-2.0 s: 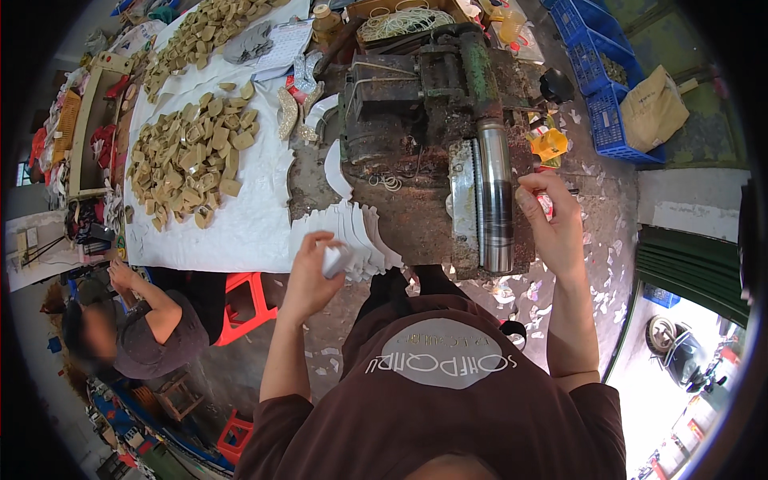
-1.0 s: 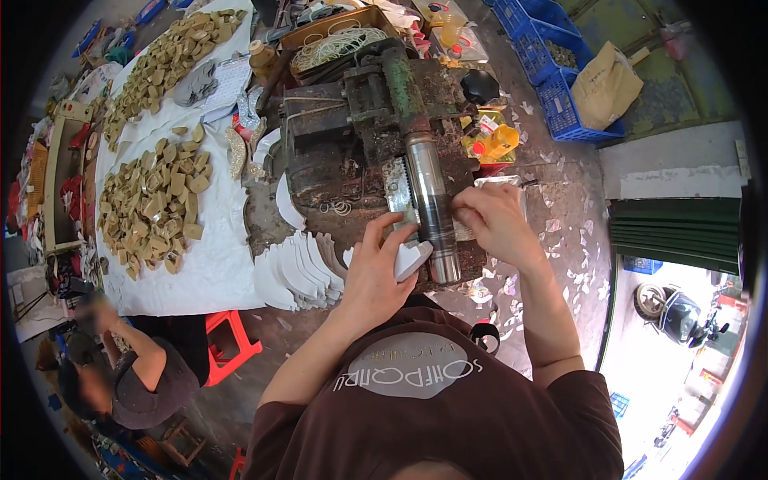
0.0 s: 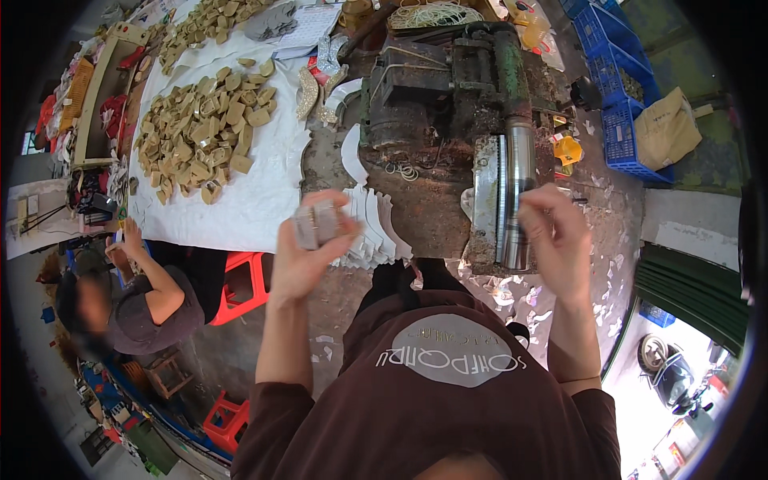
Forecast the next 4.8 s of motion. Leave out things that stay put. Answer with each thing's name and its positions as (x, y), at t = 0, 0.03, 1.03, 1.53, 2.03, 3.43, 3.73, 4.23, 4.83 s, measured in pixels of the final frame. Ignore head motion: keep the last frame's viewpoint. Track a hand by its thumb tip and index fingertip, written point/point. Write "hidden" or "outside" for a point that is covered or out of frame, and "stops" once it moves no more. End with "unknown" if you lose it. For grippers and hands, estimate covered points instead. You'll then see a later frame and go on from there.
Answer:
stack of curved gold glitter pieces with white backs: (318, 224) (332, 226) (445, 226) (447, 210) (447, 217) (437, 196) stops
left hand: (353, 243)/(349, 210) (370, 247)/(366, 208) (491, 247)/(474, 199) (486, 234)/(463, 181) (483, 252)/(460, 178) (465, 219)/(452, 173) (462, 213)/(450, 170) (456, 213)/(457, 172) (457, 212)/(458, 176)
right hand: (520, 216)/(524, 194) (506, 222)/(509, 200) (485, 232)/(493, 222) (484, 235)/(492, 222) (469, 232)/(481, 220) (477, 235)/(486, 219) (470, 240)/(477, 223) (472, 236)/(476, 232) (473, 243)/(477, 236)

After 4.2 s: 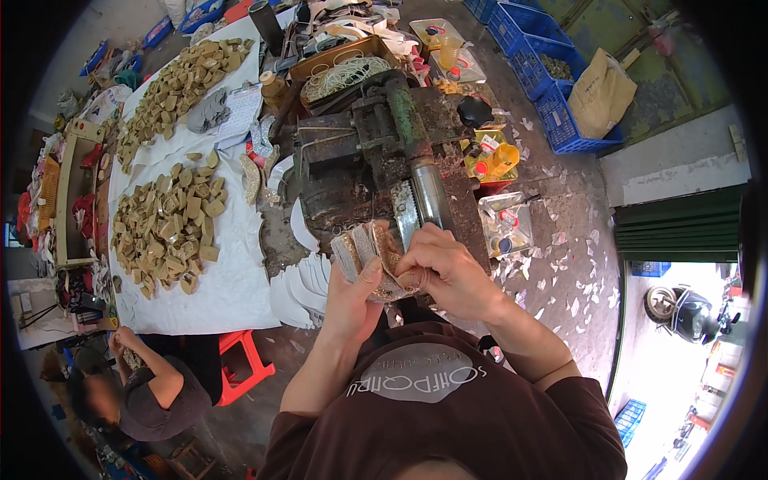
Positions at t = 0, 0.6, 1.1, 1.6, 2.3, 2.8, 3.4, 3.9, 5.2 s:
stack of curved gold glitter pieces with white backs: (364, 252) (363, 254) (341, 253) (309, 253) (330, 276) (301, 310) (323, 259) (407, 264) (334, 259)
curved gold glitter piece: hidden hidden (394, 244) (487, 209) (375, 256) hidden hidden hidden hidden
curved gold glitter piece: hidden hidden hidden hidden hidden hidden (456, 221) (465, 234) hidden
left hand: (374, 264)/(376, 225) (376, 262)/(378, 228) (376, 276)/(361, 222) (342, 270)/(327, 234) (335, 293)/(332, 259) (305, 326)/(304, 295) (361, 276)/(341, 227) (401, 282)/(404, 242) (371, 270)/(352, 232)
right hand: (402, 276)/(403, 272) (403, 281)/(404, 275) (421, 274)/(420, 267) (495, 215)/(500, 193) (475, 214)/(477, 190) (459, 225)/(460, 202) (461, 229)/(463, 223) (463, 221)/(463, 214) (417, 252)/(420, 246)

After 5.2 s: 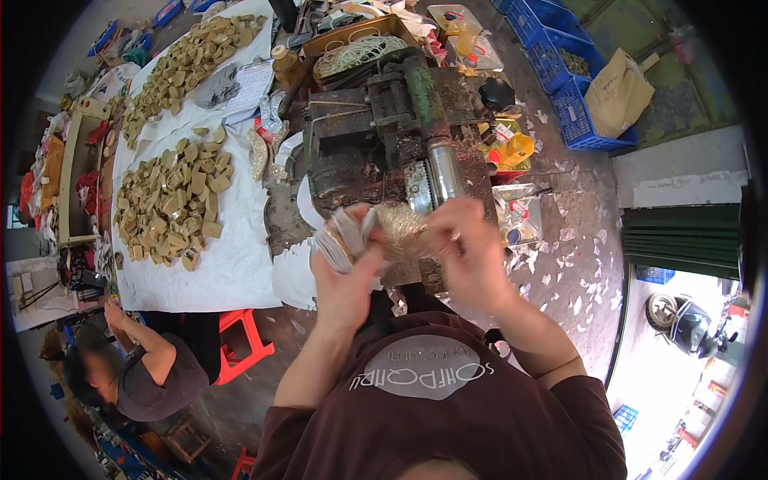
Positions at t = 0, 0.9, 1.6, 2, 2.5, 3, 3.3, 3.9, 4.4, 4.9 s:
stack of curved gold glitter pieces with white backs: (342, 239) (273, 283) (353, 255) (390, 251) (307, 258) (301, 272) (366, 252) (427, 253) (283, 295) (338, 264)
curved gold glitter piece: (402, 227) (276, 252) hidden hidden hidden hidden hidden hidden hidden hidden
curved gold glitter piece: hidden hidden (378, 243) (491, 204) (356, 242) hidden hidden hidden hidden hidden
curved gold glitter piece: hidden hidden hidden hidden hidden hidden (395, 238) (477, 226) (277, 262) hidden
left hand: (380, 252)/(362, 211) (279, 296)/(278, 268) (391, 272)/(383, 222) (392, 265)/(391, 223) (314, 274)/(308, 242) (312, 292)/(308, 257) (403, 269)/(396, 222) (422, 267)/(426, 227) (282, 305)/(285, 280) (369, 282)/(364, 231)
right hand: (430, 236)/(434, 229) (487, 196)/(491, 184) (394, 260)/(400, 249) (507, 203)/(506, 202) (485, 199)/(484, 185) (452, 226)/(453, 207) (399, 257)/(406, 242) (478, 213)/(480, 212) (481, 198)/(485, 188) (387, 265)/(387, 248)

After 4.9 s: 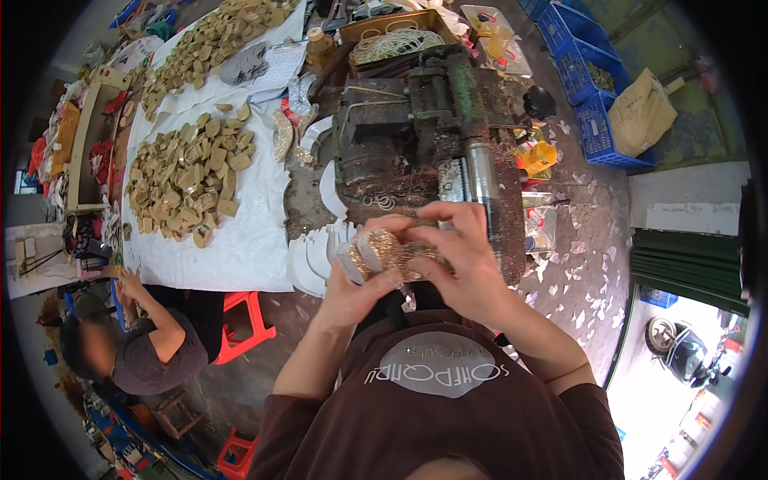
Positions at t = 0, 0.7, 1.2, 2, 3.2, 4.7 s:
stack of curved gold glitter pieces with white backs: (367, 254) (453, 257) (299, 267) (420, 239) (327, 283) (303, 269)
curved gold glitter piece: (408, 256) (508, 232) hidden hidden hidden hidden
left hand: (397, 276)/(395, 223) (440, 264)/(453, 224) (304, 276)/(305, 248) (445, 252)/(437, 205) (324, 299)/(332, 270) (310, 270)/(311, 241)
right hand: (416, 260)/(419, 243) (515, 218)/(516, 216) (514, 205)/(517, 192) (459, 237)/(467, 231) (499, 212)/(503, 202) (519, 211)/(521, 198)

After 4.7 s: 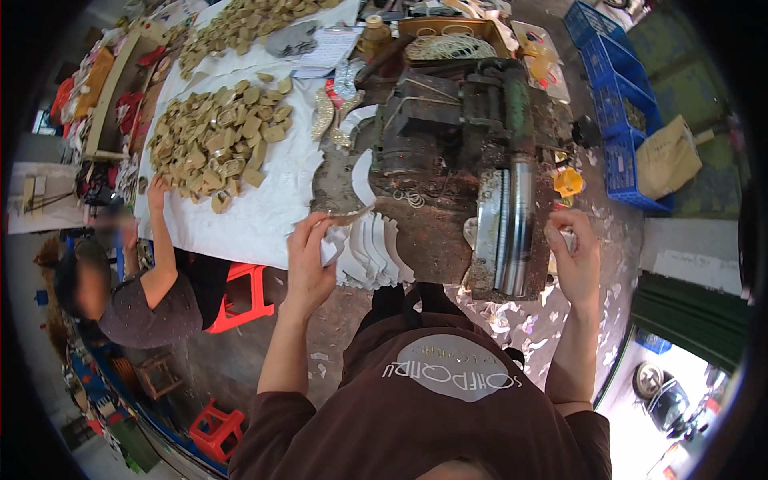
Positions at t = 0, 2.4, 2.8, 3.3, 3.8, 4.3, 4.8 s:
stack of curved gold glitter pieces with white backs: (326, 251) (460, 248) (466, 249) (483, 264) (355, 259) (419, 246) (417, 222)
curved gold glitter piece: hidden hidden (506, 233) (532, 250) hidden hidden hidden
left hand: (332, 254)/(340, 224) (485, 270)/(489, 224) (492, 259)/(488, 219) (464, 273)/(487, 234) (345, 269)/(358, 243) (442, 268)/(450, 227) (433, 240)/(436, 205)
right hand: (549, 231)/(553, 219) (483, 252)/(492, 244) (497, 249)/(508, 243) (541, 235)/(539, 231) (546, 222)/(550, 212) (461, 260)/(467, 242) (566, 230)/(571, 226)

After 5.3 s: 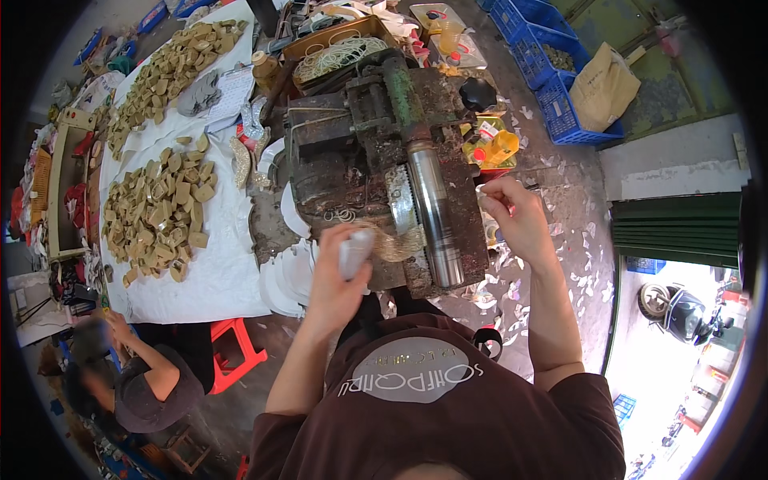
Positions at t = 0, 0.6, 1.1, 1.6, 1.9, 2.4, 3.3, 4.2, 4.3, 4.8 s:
stack of curved gold glitter pieces with white backs: (355, 252) (323, 291) (354, 258) (417, 262) (321, 257) (318, 285) (412, 264) (315, 280) (336, 275) (329, 243)
curved gold glitter piece: hidden hidden (378, 245) (464, 234) (370, 243) hidden hidden hidden hidden hidden
curved gold glitter piece: hidden hidden hidden hidden hidden hidden hidden hidden (373, 275) (468, 204)
left hand: (358, 270)/(354, 232) (323, 304)/(323, 273) (387, 264)/(376, 225) (405, 276)/(413, 232) (329, 271)/(320, 241) (321, 301)/(320, 267) (402, 277)/(407, 232) (325, 298)/(325, 264) (361, 291)/(357, 249) (356, 254)/(347, 224)
right hand: (482, 202)/(483, 190) (464, 213)/(466, 200) (399, 253)/(401, 244) (465, 219)/(465, 216) (472, 206)/(474, 194) (441, 230)/(444, 216) (472, 219)/(472, 214) (432, 240)/(436, 225) (388, 272)/(391, 257) (483, 208)/(485, 200)

